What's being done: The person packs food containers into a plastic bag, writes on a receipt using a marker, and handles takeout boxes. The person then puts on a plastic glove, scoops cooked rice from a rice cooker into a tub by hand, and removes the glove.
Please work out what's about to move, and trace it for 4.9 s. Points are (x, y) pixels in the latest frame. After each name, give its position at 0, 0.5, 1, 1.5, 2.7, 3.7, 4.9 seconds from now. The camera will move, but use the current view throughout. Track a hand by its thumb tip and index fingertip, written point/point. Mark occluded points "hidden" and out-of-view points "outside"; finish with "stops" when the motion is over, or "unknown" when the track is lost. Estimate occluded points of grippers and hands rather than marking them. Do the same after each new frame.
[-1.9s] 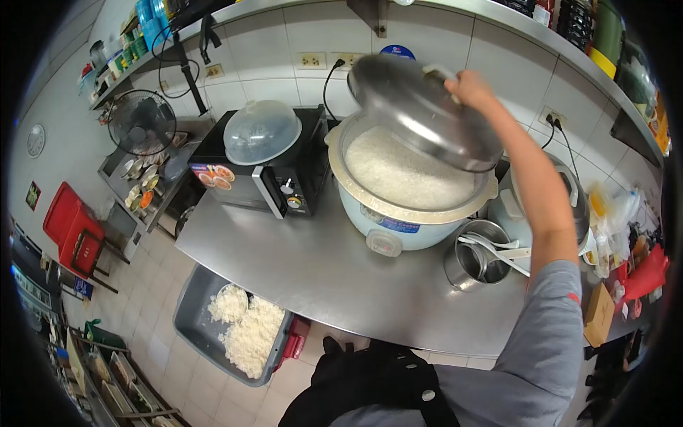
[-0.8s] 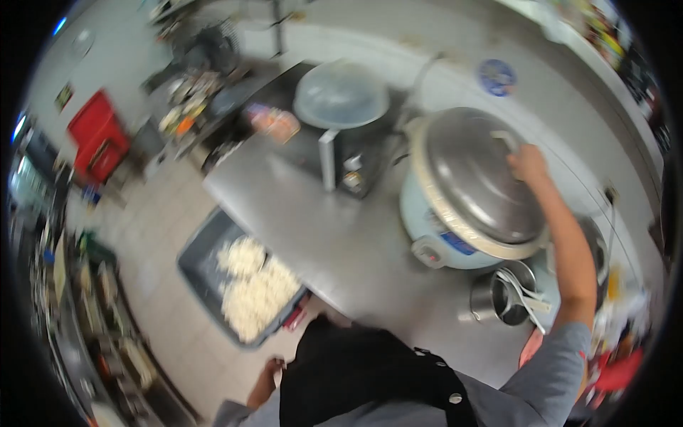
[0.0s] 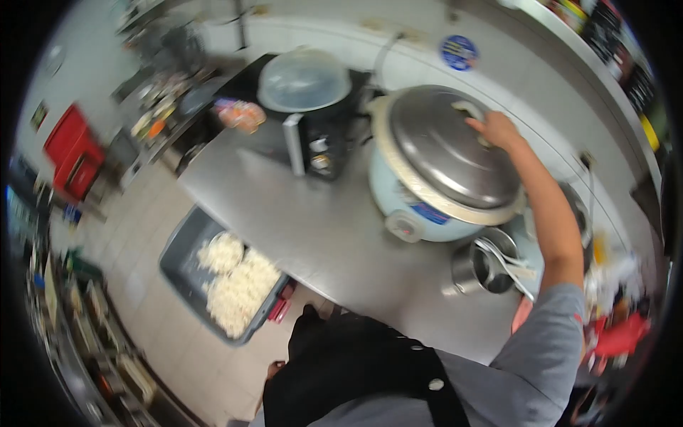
small steel rice cooker lid: (576, 219) (566, 227) (623, 218) (619, 222) (570, 229) (571, 237) (571, 237)
left hand: (289, 365)/(286, 362) (288, 342)/(285, 338) (304, 328)/(303, 327) (303, 323)/(302, 321) (304, 328)/(301, 325) (294, 346)/(292, 342) unknown
right hand: (466, 122)/(488, 129) (582, 227)/(587, 229) (639, 222)/(639, 231) (635, 227)/(632, 236) (586, 225)/(589, 231) (475, 148)/(480, 126) unknown

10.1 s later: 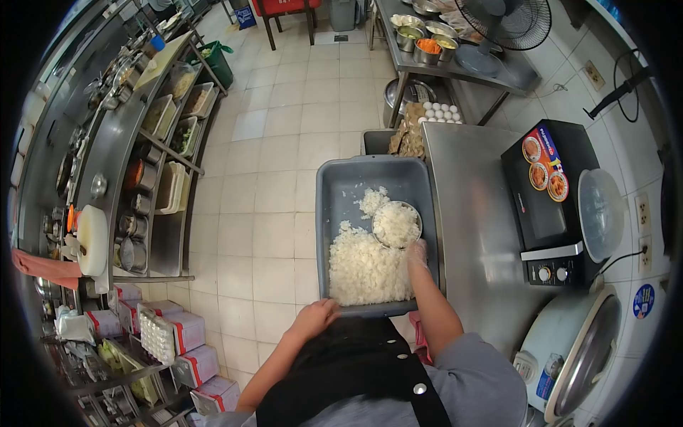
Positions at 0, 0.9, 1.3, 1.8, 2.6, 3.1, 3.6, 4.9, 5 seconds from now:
gray plastic tub of rice: (377, 235) (377, 235) (377, 235) (377, 235) (377, 235) (377, 235) (378, 236) (366, 265) (363, 263)
small metal bowl of rice: (397, 224) (398, 223) (398, 223) (397, 226) (347, 204) stops
left hand: (339, 315)/(333, 309) (322, 327)/(317, 321) (325, 320)/(322, 313) (319, 324)/(318, 317) (317, 322)/(312, 312) (324, 310)/(316, 295) (328, 304)/(318, 291) (317, 265)/(318, 261) (316, 270)/(316, 267)
right hand: (413, 240)/(417, 240) (350, 209)/(356, 195) (348, 261)/(346, 251) (413, 236)/(420, 235) (370, 221)/(373, 224) (365, 283)/(364, 268) (375, 276)/(387, 247) (411, 333)/(422, 322) (412, 324)/(423, 315)

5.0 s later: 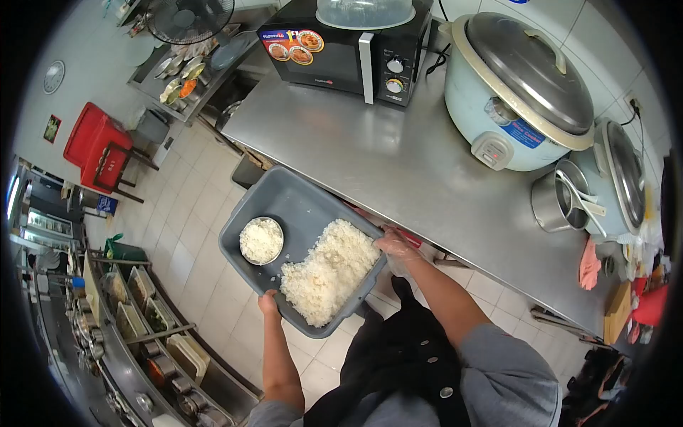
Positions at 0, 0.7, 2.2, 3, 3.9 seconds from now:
small steel rice cooker lid: (626, 173) (626, 173) (657, 183) hidden hidden
gray plastic tub of rice: (303, 251) (349, 340) (497, 272) (496, 275) (501, 281)
left hand: (274, 291)/(274, 289) (329, 404)/(331, 402) (501, 363)/(486, 356) (509, 360)/(491, 351) (515, 366)/(499, 357)
right hand: (377, 245)/(381, 229) (436, 289)/(426, 269) (652, 157)/(648, 154) (638, 132)/(623, 109) (627, 218)/(615, 179)

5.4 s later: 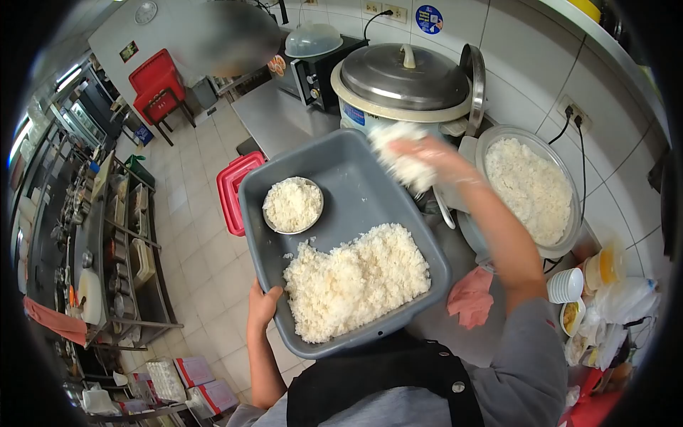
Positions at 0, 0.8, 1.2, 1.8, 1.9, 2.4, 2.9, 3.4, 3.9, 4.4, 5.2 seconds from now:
right hand: (391, 147)/(389, 144) (442, 157)/(439, 131) (499, 138)/(500, 138) (493, 194)/(497, 156) (494, 192)/(499, 160) (563, 151)/(543, 148) (454, 134)/(427, 139) (346, 227)/(330, 169) (511, 215)/(501, 171) (502, 199)/(495, 169) (351, 221)/(338, 206)

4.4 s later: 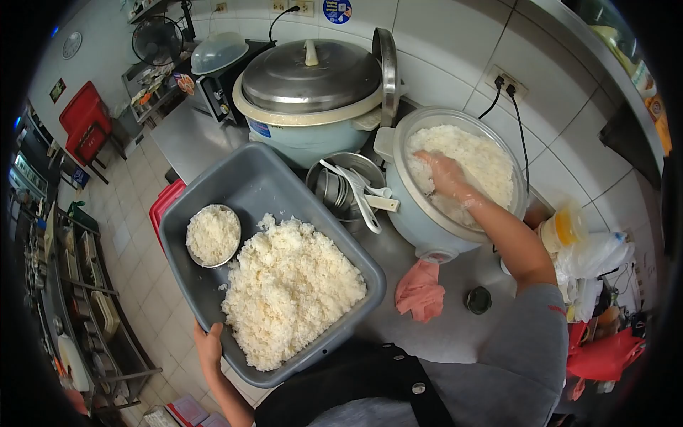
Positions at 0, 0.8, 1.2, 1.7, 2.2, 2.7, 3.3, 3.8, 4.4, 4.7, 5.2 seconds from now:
right hand: (430, 187)/(417, 156) (257, 251)/(244, 236) (245, 277)/(212, 233) (409, 135)/(409, 137) (416, 178)/(418, 168) (440, 157)/(436, 159) (498, 125)/(479, 126) (244, 264)/(235, 247) (272, 227)/(268, 214) (427, 115)/(441, 118) (404, 154)/(403, 153)

